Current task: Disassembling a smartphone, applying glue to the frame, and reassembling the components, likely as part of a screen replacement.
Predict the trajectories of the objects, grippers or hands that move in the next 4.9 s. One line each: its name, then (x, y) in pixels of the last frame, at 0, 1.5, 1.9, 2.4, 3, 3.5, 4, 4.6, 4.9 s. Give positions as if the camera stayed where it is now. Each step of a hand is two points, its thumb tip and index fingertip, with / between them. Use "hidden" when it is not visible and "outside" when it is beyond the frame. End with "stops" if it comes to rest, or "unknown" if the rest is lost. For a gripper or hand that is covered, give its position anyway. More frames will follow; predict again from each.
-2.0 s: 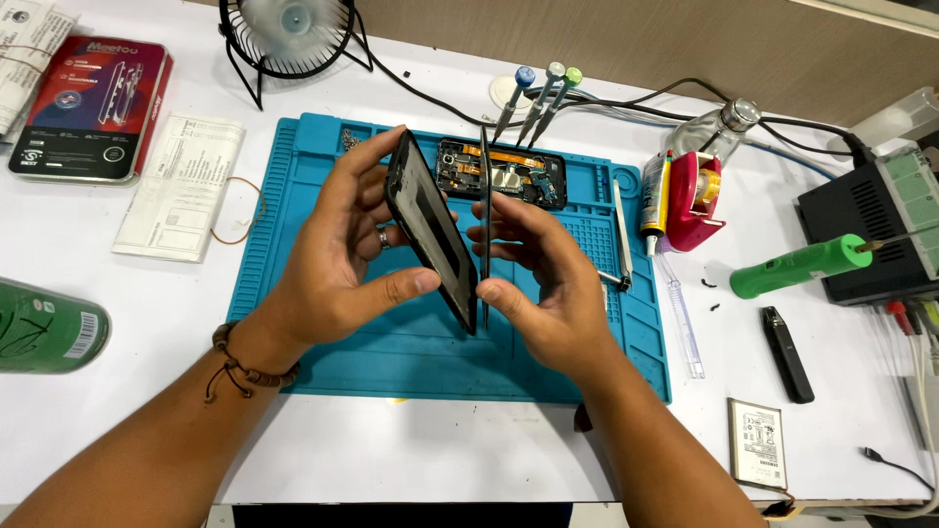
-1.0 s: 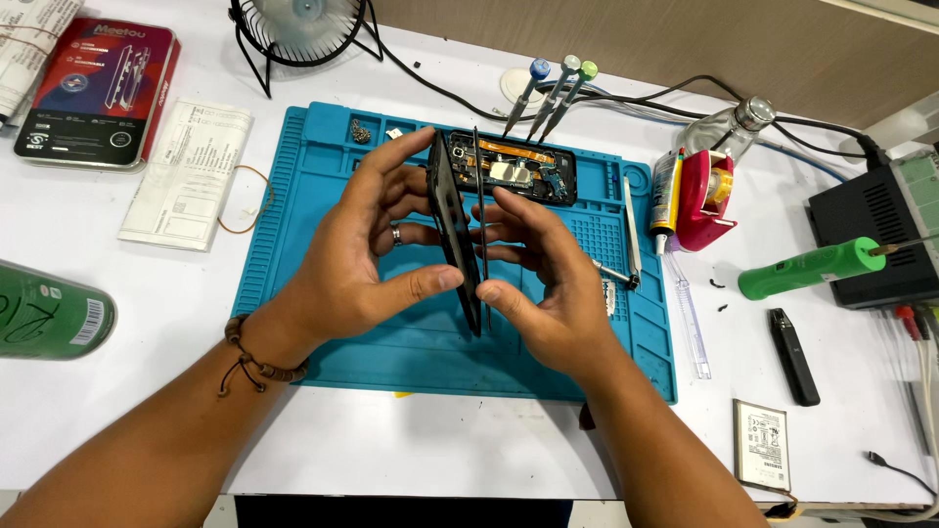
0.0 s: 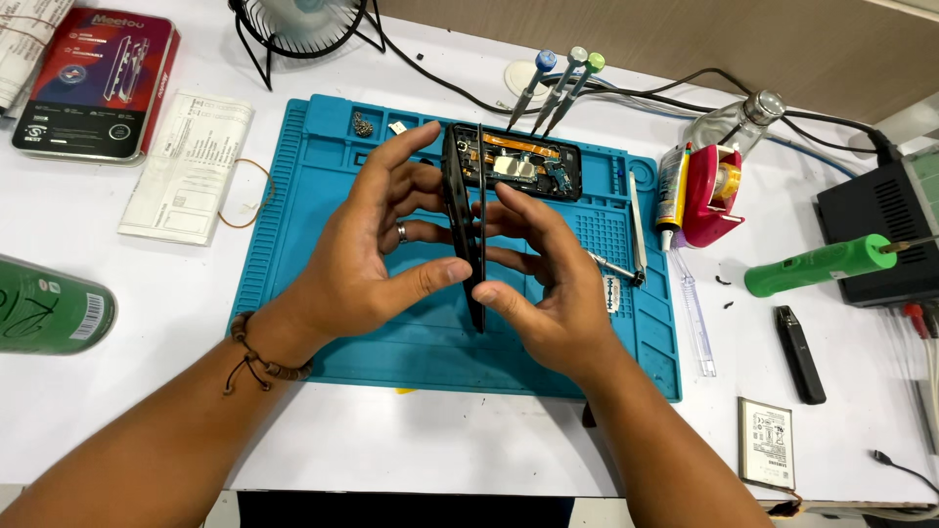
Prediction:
black phone screen panel: (483, 224) (469, 230) (465, 228) (456, 201) (443, 208) (447, 214) (446, 215) (441, 222) (447, 228)
left hand: (467, 271)/(433, 130) (468, 275)/(445, 145) (467, 271)/(456, 152) (431, 228)/(434, 152) (384, 180)/(391, 147) (381, 188)/(388, 152) (374, 186)/(386, 160) (396, 181)/(394, 135) (397, 186)/(408, 159)
right hand: (479, 290)/(503, 193) (463, 295)/(483, 206) (463, 293)/(478, 205) (446, 285)/(476, 197) (516, 228)/(505, 227) (516, 229)/(505, 227) (514, 227)/(505, 226) (519, 232)/(509, 231) (518, 233)/(519, 210)

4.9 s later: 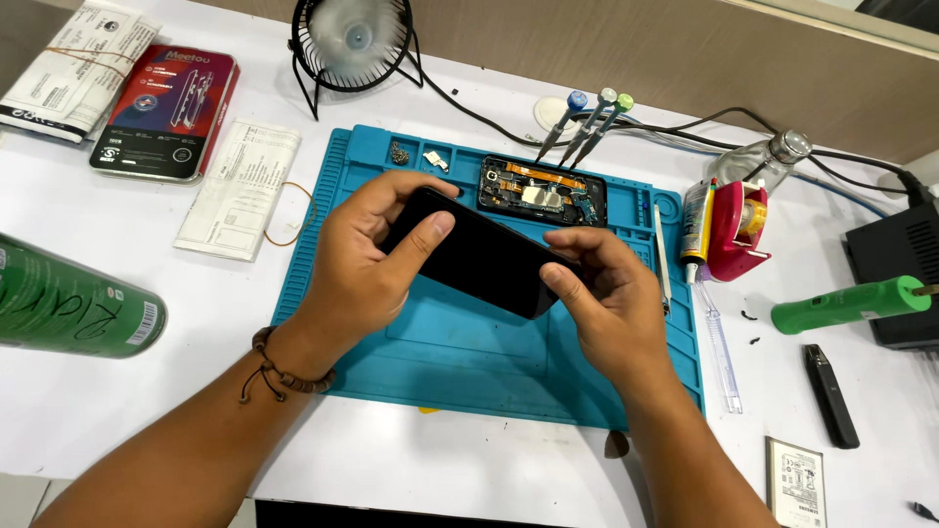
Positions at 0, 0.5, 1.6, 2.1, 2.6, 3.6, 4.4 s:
black phone screen panel: (481, 254) (484, 256) (493, 233) (495, 233) (491, 237) stops
right hand: (548, 261)/(550, 239) (564, 260)/(560, 248) (571, 253)/(571, 250) (564, 251)/(569, 247) (558, 251)/(560, 251) (565, 254)/(570, 263) (588, 247)/(569, 250)

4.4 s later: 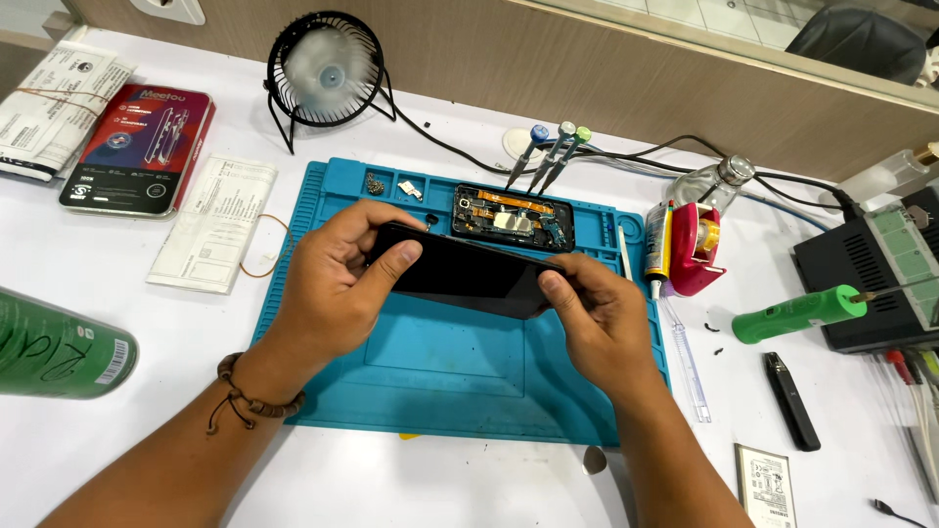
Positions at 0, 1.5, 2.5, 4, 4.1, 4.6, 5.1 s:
phone middle frame with metal plate: hidden (456, 259) (421, 250) (452, 314) (451, 315) (449, 319) (447, 322)
left hand: (404, 245)/(415, 231) (433, 270)/(436, 222) (426, 254)/(435, 232) (431, 270)/(433, 250) (434, 269)/(435, 249) (436, 268)/(444, 261) (438, 265)/(445, 264)
right hand: (554, 271)/(538, 275) (526, 310)/(529, 296) (456, 360)/(488, 287) (484, 312)/(481, 319) (481, 313)/(483, 319) stops

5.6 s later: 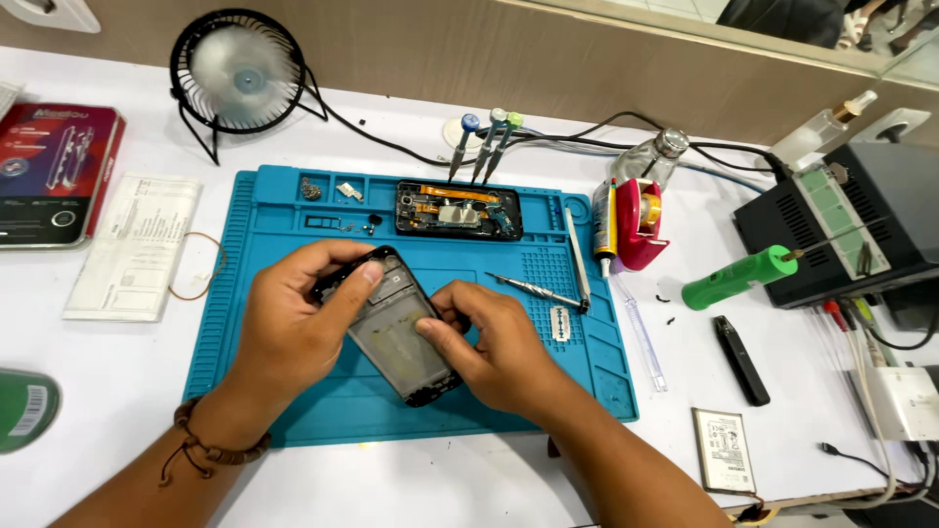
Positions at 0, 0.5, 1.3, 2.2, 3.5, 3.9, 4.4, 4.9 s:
phone middle frame with metal plate: (396, 327) (402, 324) (404, 296) (403, 294) (415, 305) stops
left hand: (374, 268)/(382, 260) (372, 266)/(385, 262) (395, 283)/(375, 229) (397, 285)/(393, 248) (406, 311)/(412, 270) (412, 322)/(424, 272) (411, 321)/(421, 259) (412, 322)/(420, 251)
right hand: (420, 320)/(431, 326) (429, 306)/(432, 320) (434, 299)/(429, 294) (434, 300)/(431, 298) (421, 301)/(410, 295) (424, 298)/(422, 300) stops

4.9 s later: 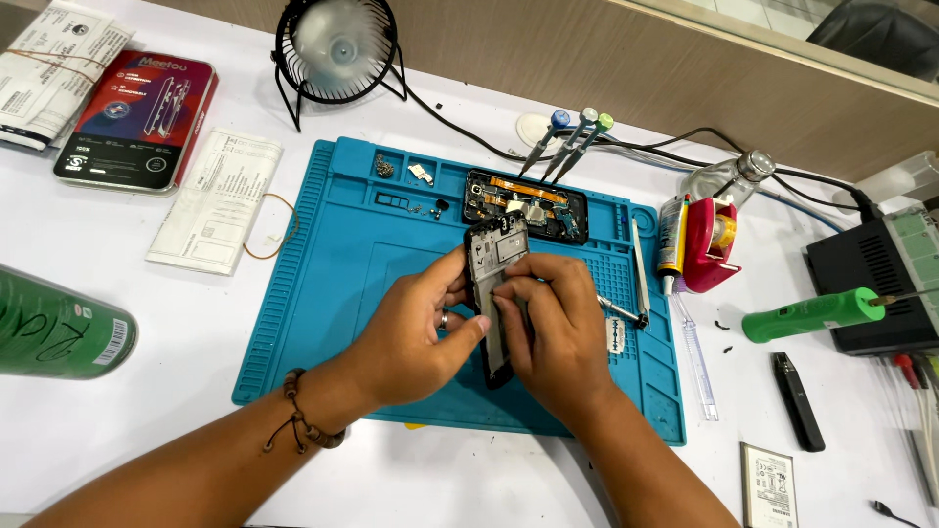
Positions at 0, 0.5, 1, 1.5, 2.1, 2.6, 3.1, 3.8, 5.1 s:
phone middle frame with metal plate: (497, 298) (498, 297) (493, 290) (443, 247) (456, 262) (454, 277) (439, 301) (479, 261) hidden
black phone screen panel: hidden hidden hidden hidden hidden hidden hidden (474, 258) (465, 286)
left hand: (489, 314)/(504, 243) (490, 318)/(504, 240) (487, 306)/(502, 248) (427, 238)/(433, 191) (449, 264)/(446, 200) (451, 255)/(450, 199) (440, 245)/(441, 216) (466, 258)/(462, 213) (439, 242)/(456, 231)
right hand: (501, 291)/(501, 292) (505, 294)/(507, 299) (504, 299)/(504, 307) (511, 359)/(509, 396) (543, 293)/(530, 296) (485, 321)/(484, 318) (482, 333)/(488, 337) (508, 294)/(504, 278) (503, 301)/(485, 291)

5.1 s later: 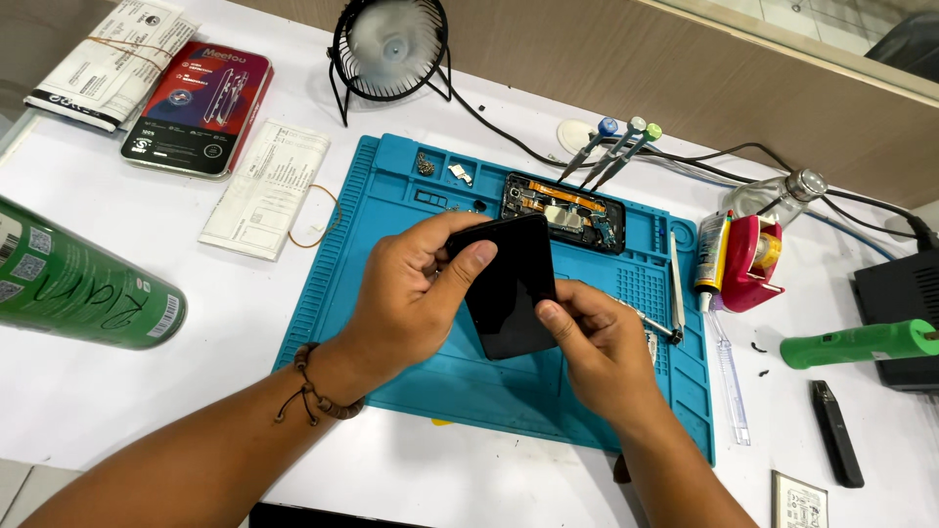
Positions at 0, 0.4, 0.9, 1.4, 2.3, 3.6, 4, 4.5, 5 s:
black phone screen panel: (506, 286) (508, 289) (513, 272) (536, 253) (530, 247) hidden hidden hidden hidden
left hand: (488, 241)/(505, 231) (481, 233)/(503, 226) (503, 263)/(501, 225) (512, 291)/(515, 264) (509, 288)/(510, 242) (489, 265)/(490, 193) (476, 245)/(475, 211) (478, 241)/(460, 198) (477, 240)/(461, 201)
right hand: (541, 304)/(522, 293) (544, 304)/(527, 296) (546, 296)/(524, 278) (556, 294)/(547, 265) (546, 304)/(539, 267) (497, 333)/(552, 265) (506, 354)/(546, 303) (508, 346)/(534, 300) (510, 338)/(523, 304)

